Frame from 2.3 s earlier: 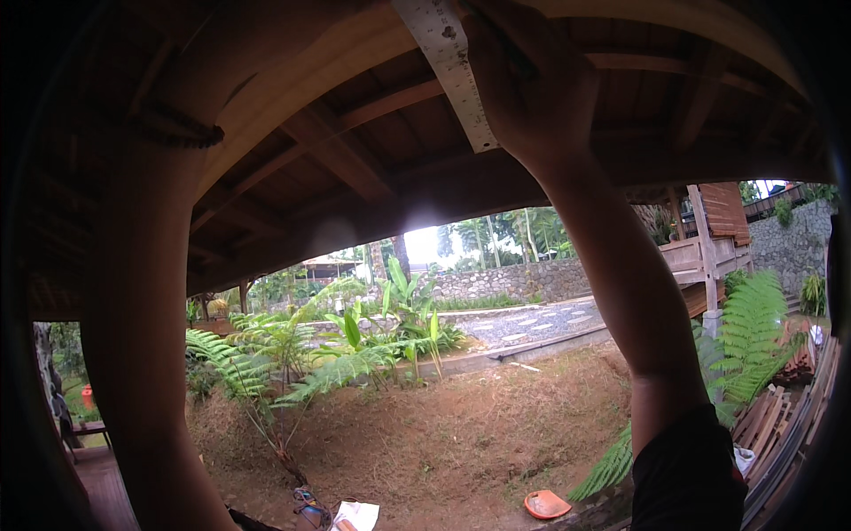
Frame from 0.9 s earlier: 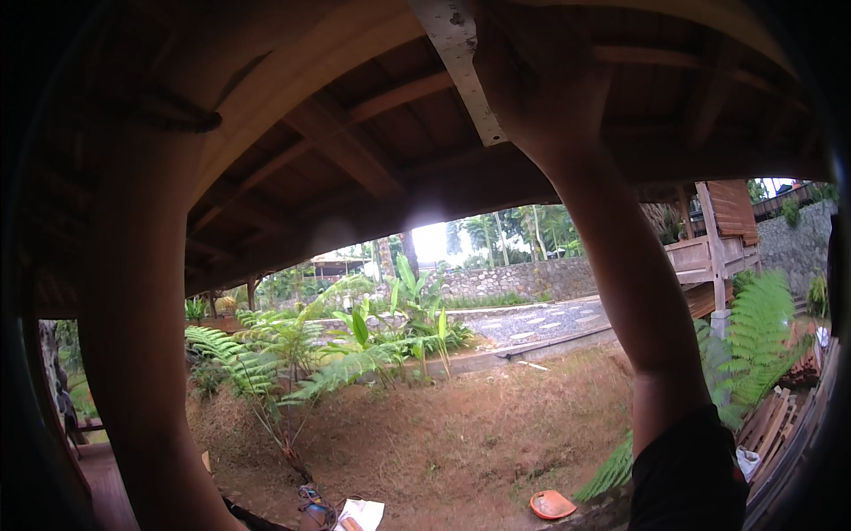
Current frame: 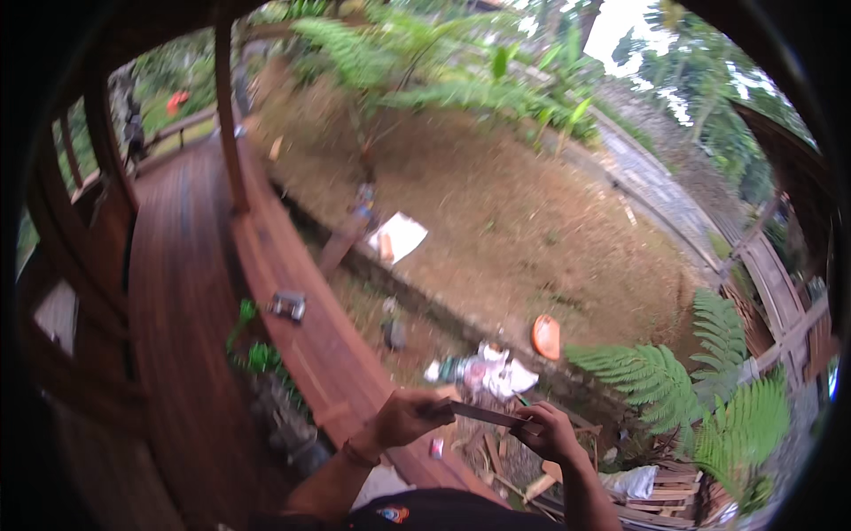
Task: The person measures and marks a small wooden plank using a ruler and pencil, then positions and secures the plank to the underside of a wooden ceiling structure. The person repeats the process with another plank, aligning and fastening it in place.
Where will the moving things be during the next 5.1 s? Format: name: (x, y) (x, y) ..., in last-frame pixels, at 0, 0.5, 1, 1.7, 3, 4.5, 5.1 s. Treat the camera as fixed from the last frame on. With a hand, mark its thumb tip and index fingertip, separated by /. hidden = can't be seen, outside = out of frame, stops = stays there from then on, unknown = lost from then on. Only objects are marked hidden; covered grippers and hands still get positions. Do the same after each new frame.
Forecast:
metal try square with orange handle: (479, 413) (414, 468) (417, 451) (362, 397) (368, 384) hidden hidden
green pencil: (524, 402) hidden hidden (375, 405) (474, 460) hidden hidden
small reddish-brown wooden plank: hidden (333, 407) (333, 407) (338, 406) (412, 396) hidden hidden
left hand: (451, 415)/(444, 406) (407, 480)/(402, 469) (345, 460)/(340, 461) (339, 421)/(332, 406) (407, 400)/(405, 392) unknown
right hand: (517, 430)/(529, 410) (470, 513)/(457, 512) (460, 499)/(465, 496) (363, 417)/(371, 406) (466, 463)/(467, 462) unknown

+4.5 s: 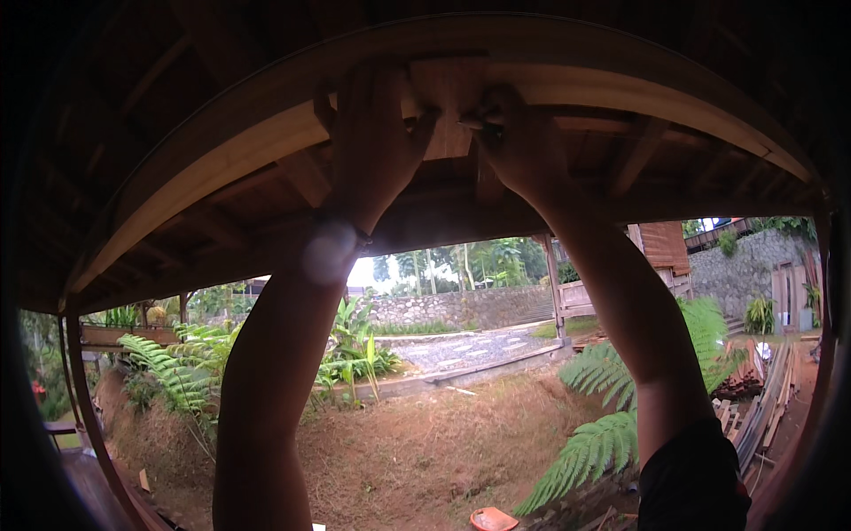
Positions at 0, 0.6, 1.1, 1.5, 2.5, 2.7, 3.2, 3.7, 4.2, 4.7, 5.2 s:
green pencil: (480, 122) (477, 128) (504, 126) (535, 127) (516, 117) (509, 114) (482, 130) (479, 134) (483, 133) (481, 131) (487, 125)
small reddish-brown wooden plank: (447, 106) (445, 105) (468, 102) (501, 90) (477, 96) (474, 97) (453, 101) (445, 103) (446, 102) (446, 100) (447, 93)
left hand: (435, 114)/(400, 69) (432, 109)/(401, 62) (432, 89)/(422, 58) (424, 143)/(425, 112) (452, 83)/(439, 65) (452, 79)/(439, 64) (430, 95)/(403, 62) (426, 91)/(403, 60) (429, 94)/(404, 62) (429, 89)/(407, 65) (428, 86)/(411, 65)
right hand: (475, 125)/(486, 105) (471, 129)/(482, 107) (493, 125)/(498, 110) (514, 124)/(524, 108) (497, 116)/(503, 106) (484, 117)/(499, 105) (460, 130)/(479, 123) (459, 133)/(478, 120) (461, 135)/(480, 127) (461, 132)/(478, 121) (464, 127)/(480, 119)

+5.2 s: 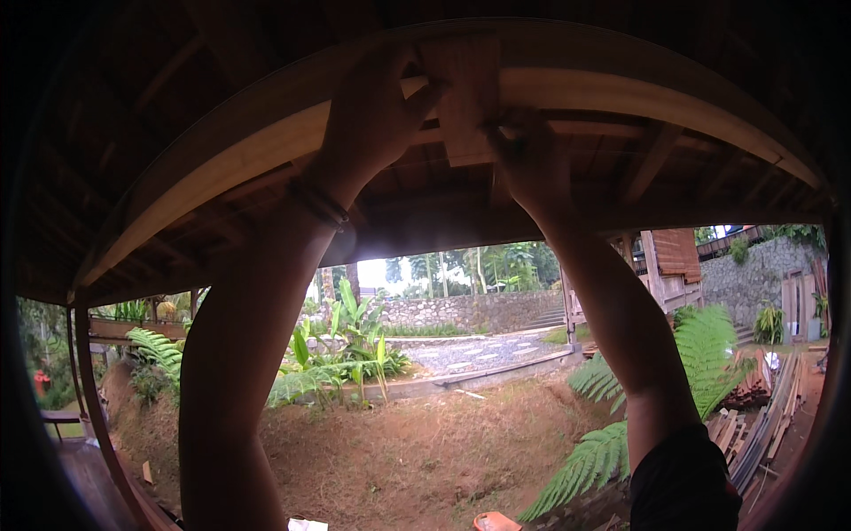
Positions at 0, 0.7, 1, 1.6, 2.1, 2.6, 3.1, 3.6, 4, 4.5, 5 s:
green pencil: (504, 130) (509, 126) (511, 130) hidden hidden hidden hidden hidden outside outside outside
small reddish-brown wooden plank: (464, 97) (468, 92) (468, 98) (461, 108) (462, 107) (452, 98) (412, 119) (364, 441) outside outside outside
left hand: (446, 90)/(428, 69) (449, 91)/(428, 68) (452, 91)/(427, 67) (441, 92)/(409, 66) (440, 95)/(411, 71) (428, 95)/(403, 68) (386, 131)/(373, 110) (340, 459)/(315, 430) outside outside outside
right hand: (482, 132)/(497, 124) (484, 126)/(499, 118) (491, 128)/(501, 120) (479, 185)/(480, 184) (464, 160)/(475, 148) (471, 150)/(477, 143) (460, 195)/(463, 187) (483, 503)/(478, 495) outside outside outside

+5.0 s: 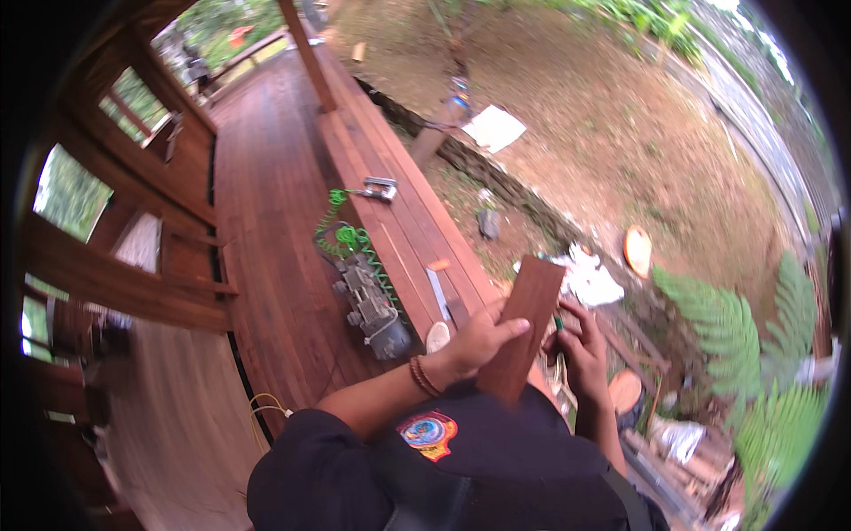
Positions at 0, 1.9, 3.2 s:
green pencil: (558, 323) (615, 391) (524, 345)
small reddish-brown wooden plank: (521, 329) (575, 347) (509, 328)
left hand: (525, 321)/(538, 309) (578, 343)/(584, 336) (509, 319)/(516, 315)
right hand: (562, 332)/(560, 306) (614, 367)/(609, 358) (508, 345)/(508, 345)

